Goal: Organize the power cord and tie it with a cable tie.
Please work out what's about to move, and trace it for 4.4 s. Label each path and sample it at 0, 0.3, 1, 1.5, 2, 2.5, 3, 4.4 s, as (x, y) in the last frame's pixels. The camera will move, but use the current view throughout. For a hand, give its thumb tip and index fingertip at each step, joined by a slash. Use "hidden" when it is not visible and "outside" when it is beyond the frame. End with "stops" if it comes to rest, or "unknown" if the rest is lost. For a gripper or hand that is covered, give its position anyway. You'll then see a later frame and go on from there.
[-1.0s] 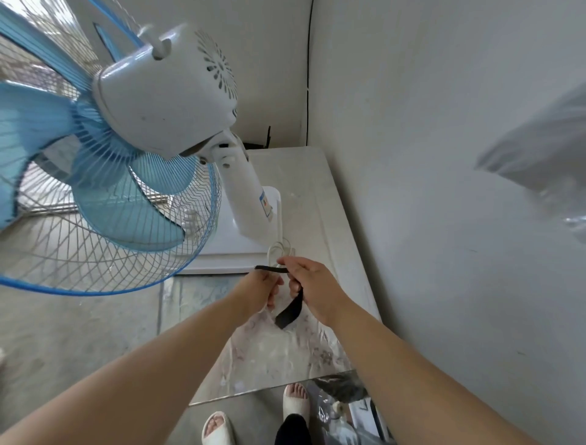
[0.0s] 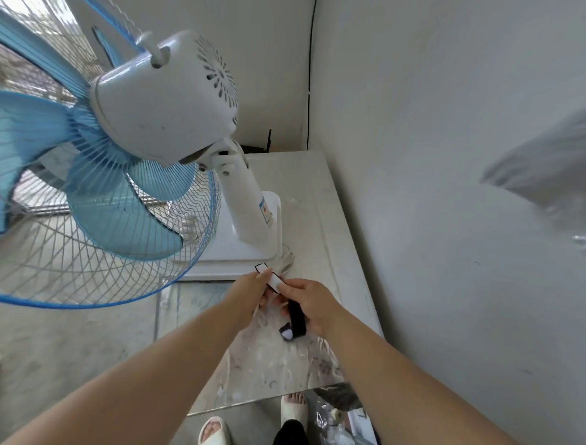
black velcro cable tie: (291, 307) (281, 301) (274, 266) (282, 247) (288, 262) (277, 285) (276, 271) (279, 268)
left hand: (270, 270)/(275, 287) (273, 267)/(274, 277) (281, 273)/(282, 271) (280, 279)/(279, 277) (269, 269)/(265, 275) (265, 269)/(264, 274) (270, 263)/(266, 272) (273, 265)/(272, 270)
right hand: (274, 286)/(268, 289) (278, 297)/(279, 306) (275, 246)/(290, 270) (273, 256)/(284, 253) (317, 258)/(321, 247) (281, 305)/(291, 302) (308, 272)/(308, 258) (277, 284)/(274, 280)

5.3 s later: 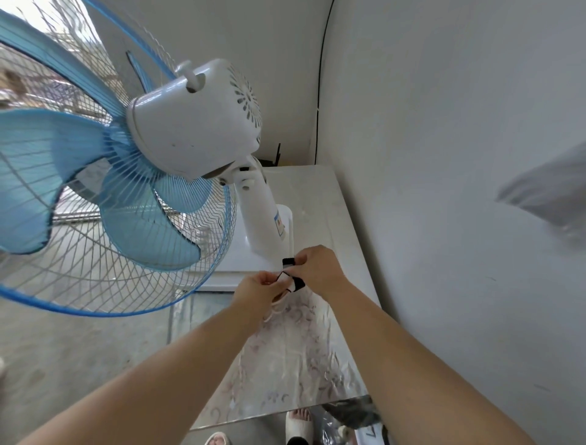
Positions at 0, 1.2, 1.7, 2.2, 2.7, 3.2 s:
white power cord bundle: (286, 288) (291, 286) (266, 269) (259, 262) (265, 275) (265, 275)
black velcro cable tie: (293, 278) (294, 281) (267, 267) (259, 259) (262, 272) (262, 272)
left hand: (289, 279)/(285, 286) (292, 296)/(287, 289) (259, 291)/(255, 276) (222, 277)/(226, 272) (238, 298)/(226, 289) (253, 299)/(249, 299)
right hand: (286, 270)/(304, 274) (323, 286)/(310, 273) (275, 269)/(275, 271) (268, 289)/(267, 269) (280, 295)/(278, 285) (282, 297)/(279, 297)

